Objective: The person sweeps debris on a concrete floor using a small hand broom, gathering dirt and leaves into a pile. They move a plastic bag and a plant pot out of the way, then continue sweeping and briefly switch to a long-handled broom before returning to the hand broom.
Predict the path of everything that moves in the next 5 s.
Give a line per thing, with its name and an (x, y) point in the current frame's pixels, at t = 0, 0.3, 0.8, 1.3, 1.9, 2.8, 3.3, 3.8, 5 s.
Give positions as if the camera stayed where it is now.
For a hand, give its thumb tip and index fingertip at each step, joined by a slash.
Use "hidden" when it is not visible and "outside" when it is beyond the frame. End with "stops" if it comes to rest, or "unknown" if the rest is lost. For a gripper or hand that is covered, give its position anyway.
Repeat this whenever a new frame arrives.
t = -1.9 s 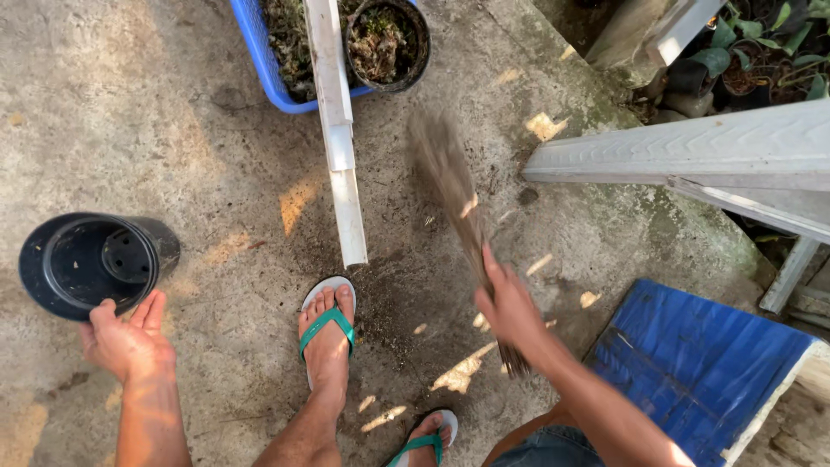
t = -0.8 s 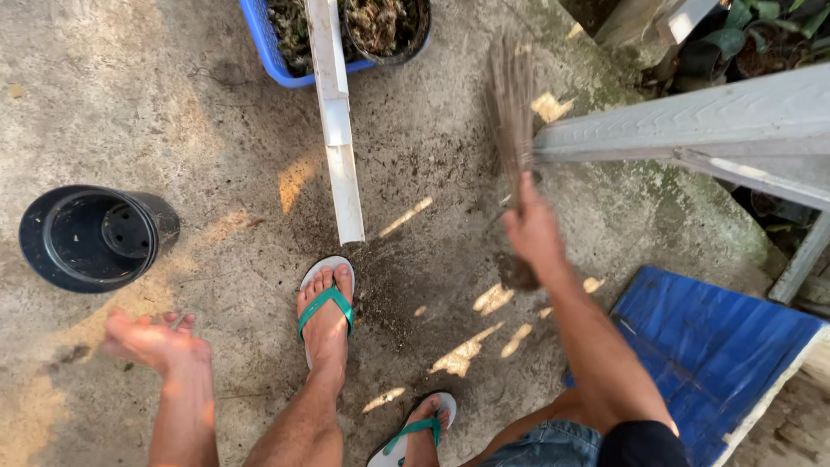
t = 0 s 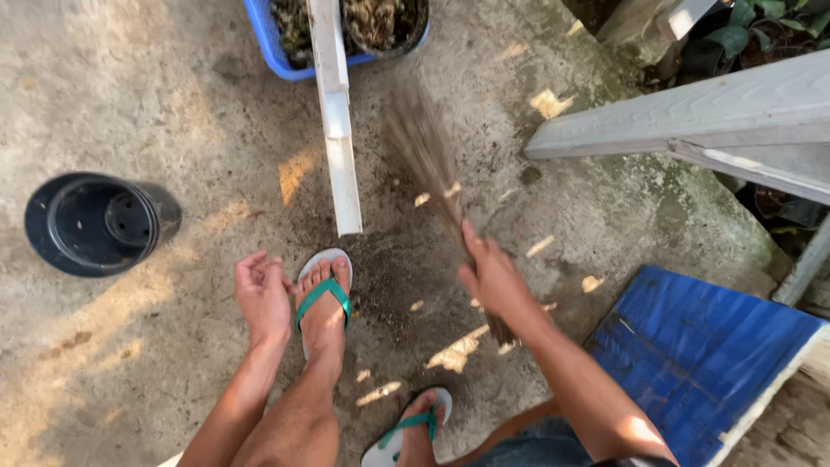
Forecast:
stick hand broom: (450, 208) (529, 216) (526, 191) (519, 252) (626, 333) (491, 245) (478, 240) (467, 288) (394, 280)
long white plastic channel: (335, 113) (335, 113) (335, 113) (335, 113) (335, 113) (335, 113) (353, 162) (367, 167) (343, 163)
left hand: (275, 263)/(264, 256) (286, 266)/(279, 259) (299, 277)/(294, 269) (260, 336)/(254, 324) (271, 316)/(266, 302) (323, 224)/(321, 207) (353, 197)/(359, 188) (366, 191)/(380, 185) (236, 300)/(219, 284)
right hand: (462, 270)/(467, 221) (517, 271)/(538, 228) (520, 245)/(537, 197) (517, 300)/(531, 252) (627, 354)/(634, 311) (479, 306)/(501, 272) (458, 300)/(481, 262) (440, 340)/(463, 311) (393, 348)/(410, 308)

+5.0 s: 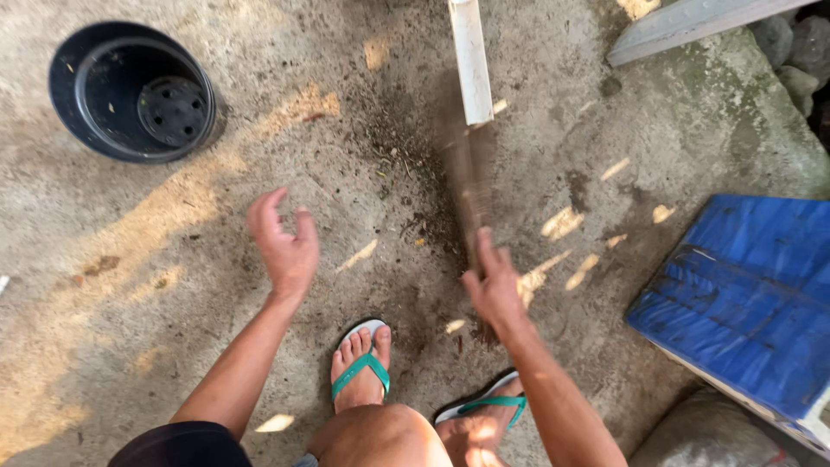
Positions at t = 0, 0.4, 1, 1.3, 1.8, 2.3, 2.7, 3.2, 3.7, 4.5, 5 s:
stick hand broom: (473, 201) (392, 171) (411, 262) (395, 125) (377, 121) outside (402, 178) (458, 291) (425, 245) (536, 103) (467, 163)
left hand: (302, 216)/(283, 196) (180, 271)/(129, 272) (188, 273)/(136, 270) (189, 277)/(138, 272) (190, 277)/(137, 270) (190, 273)/(142, 268) (190, 277)/(139, 270) (195, 275)/(140, 269) (197, 278)/(145, 276) stops
right hand: (474, 278)/(492, 232) (430, 257)/(426, 205) (444, 316)/(431, 246) (427, 202)/(427, 137) (427, 200)/(415, 126) outside (434, 231)/(414, 164) (487, 325)/(464, 264) (485, 313)/(477, 277) (528, 181)/(544, 143) (496, 245)/(494, 213)

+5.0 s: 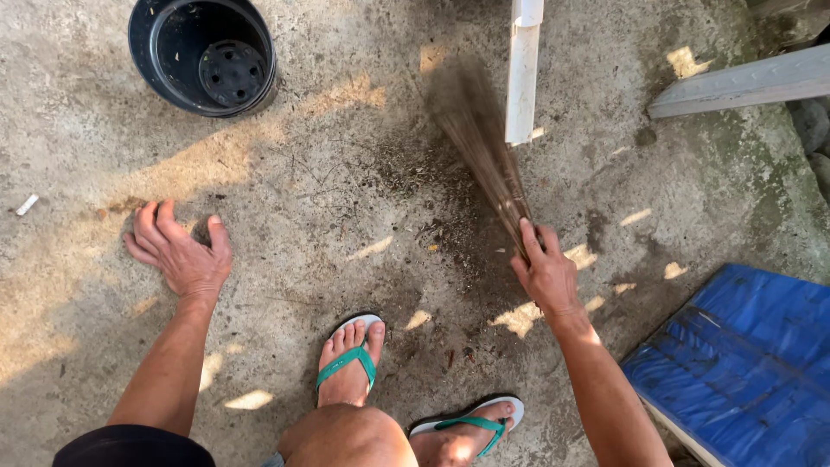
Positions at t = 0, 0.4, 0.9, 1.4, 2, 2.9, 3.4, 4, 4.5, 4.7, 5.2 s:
stick hand broom: (495, 175) (459, 173) (444, 160) (473, 244) (472, 268) (435, 237) (471, 243) (470, 298) (438, 294) (474, 309) (548, 381)
empty black plastic plant pot: (204, 54) (204, 54) (204, 54) (204, 54) (204, 54) (202, 75) (283, 45) (324, 57) stops
left hand: (215, 226)/(169, 213) (213, 228)/(172, 213) (213, 229)/(170, 214) (211, 227)/(170, 213) (254, 211)/(214, 193) (165, 97)/(145, 96) (246, 32)/(249, 23) (368, 199)/(341, 167) (363, 208)/(346, 172) (362, 216)/(345, 181) (424, 233)/(421, 199)
right hand: (508, 259)/(512, 227) (490, 255)/(495, 221) (469, 242)/(467, 204) (512, 328)/(516, 301) (490, 343)/(502, 308) (468, 319)/(467, 282) (475, 326)/(481, 290) (468, 371)/(486, 340) (450, 376)/(465, 340) (470, 387)/(488, 352) (518, 431)/(541, 402)

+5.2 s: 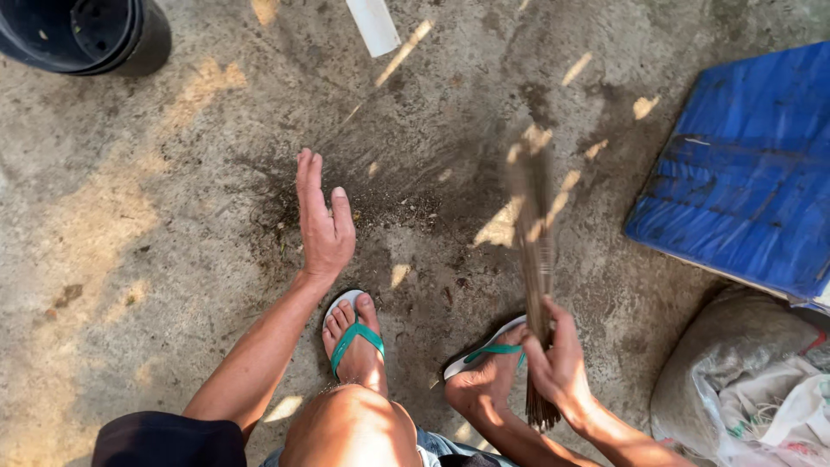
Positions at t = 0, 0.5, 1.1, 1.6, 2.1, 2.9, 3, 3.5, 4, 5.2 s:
stick hand broom: (536, 279) (535, 239) (549, 173) (426, 215) (533, 117) (536, 130) (536, 130) (536, 130) (536, 130) (509, 149)
left hand: (339, 190)/(318, 156) (324, 180)/(302, 148) (284, 202)/(260, 173) (256, 213)/(227, 188) (264, 204)/(231, 178) (254, 223)/(231, 199) (260, 227)/(237, 202) (293, 226)/(273, 201) (334, 229)/(317, 200) (323, 240)/(305, 214)
right hand: (519, 338)/(534, 302) (518, 301)/(530, 274) (524, 239)/(540, 212) (466, 287)/(467, 253) (482, 201)/(506, 175) (291, 240)/(275, 219) (318, 233)/(300, 218) (383, 239)/(363, 221) (740, 192)/(728, 160) (493, 227)/(518, 184)

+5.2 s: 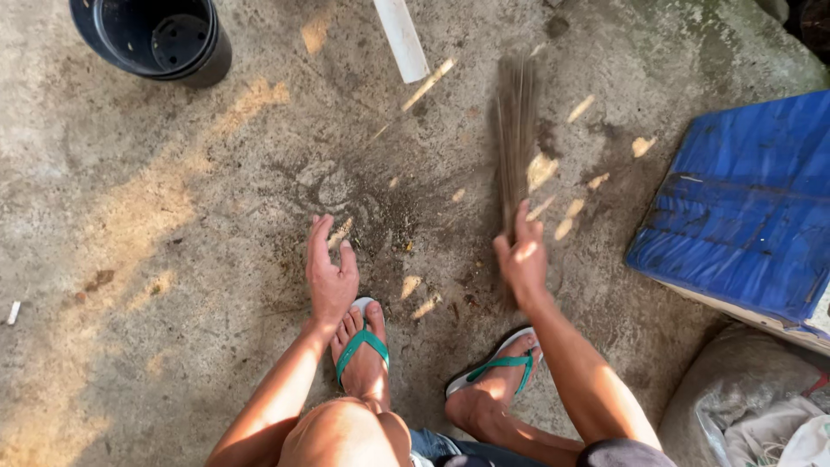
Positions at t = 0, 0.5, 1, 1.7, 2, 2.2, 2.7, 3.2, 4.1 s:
stick hand broom: (516, 175) (497, 216) (469, 250) (577, 268) (470, 265) (580, 264) (577, 215) (392, 184) (292, 265)
left hand: (344, 244)/(329, 219) (336, 234)/(318, 208) (383, 223)/(371, 195) (449, 174)/(448, 143) (450, 206)/(446, 176) (445, 218)/(441, 189) (438, 240)/(432, 213) (366, 295)/(343, 276) (328, 357)/(300, 336)
right hand: (501, 244)/(524, 206) (497, 287)/(512, 253) (480, 313)/(496, 269) (523, 305)/(554, 285) (481, 334)/(506, 295) (538, 308)/(573, 287) (543, 275)/(569, 250) (441, 246)/(427, 202) (344, 304)/(298, 268)

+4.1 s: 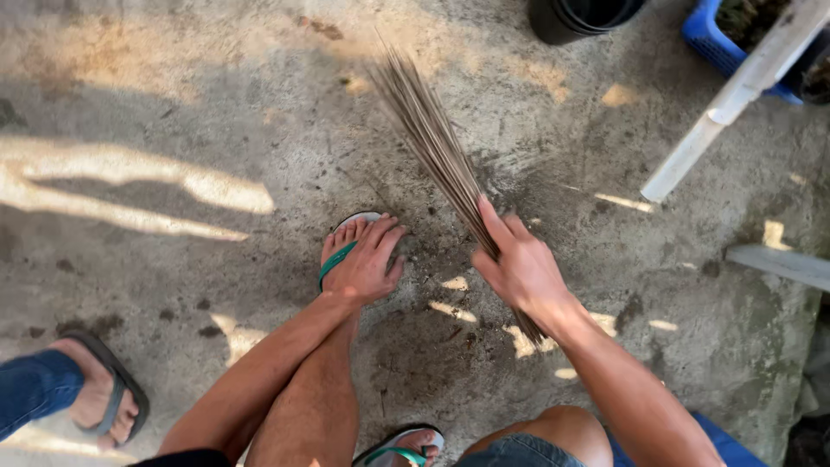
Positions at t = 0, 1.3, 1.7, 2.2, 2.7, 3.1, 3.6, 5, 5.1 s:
stick hand broom: (460, 188) (526, 210) (500, 246) (491, 299) (512, 319) (502, 326) (484, 347) (510, 271) (460, 271)
left hand: (400, 263)/(401, 229) (387, 262)/(388, 228) (391, 254)/(391, 226) (391, 259)/(393, 232) (396, 259)/(398, 223) (403, 261)/(403, 221) (387, 298)/(377, 253) (345, 212)/(335, 177) (361, 209)/(354, 174)
right hand: (482, 254)/(487, 199) (556, 270)/(552, 217) (528, 311)/(534, 267) (500, 354)/(521, 318) (505, 366)/(529, 336) (494, 371)/(524, 344) (463, 383)/(503, 358) (476, 316)/(514, 290) (449, 329)/(480, 294)

